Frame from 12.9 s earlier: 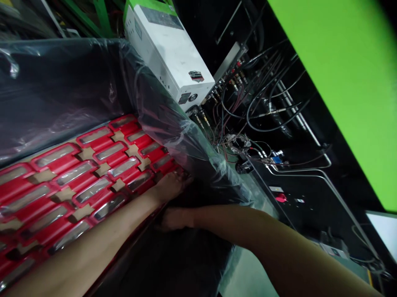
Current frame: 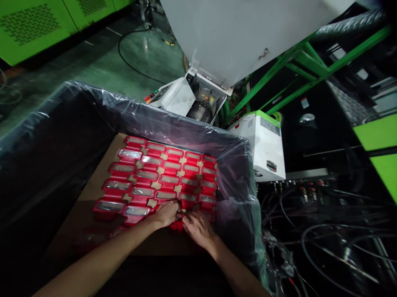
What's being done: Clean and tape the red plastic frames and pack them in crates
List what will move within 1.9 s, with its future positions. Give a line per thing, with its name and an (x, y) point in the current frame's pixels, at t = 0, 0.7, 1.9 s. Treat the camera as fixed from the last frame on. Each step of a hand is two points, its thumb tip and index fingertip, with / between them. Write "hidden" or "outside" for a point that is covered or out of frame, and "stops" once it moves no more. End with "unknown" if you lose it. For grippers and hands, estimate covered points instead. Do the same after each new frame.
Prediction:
red plastic frame: (178, 223) (180, 225) (187, 212)
right hand: (186, 224)/(181, 220) (190, 233)/(183, 229) (198, 230)/(187, 219)

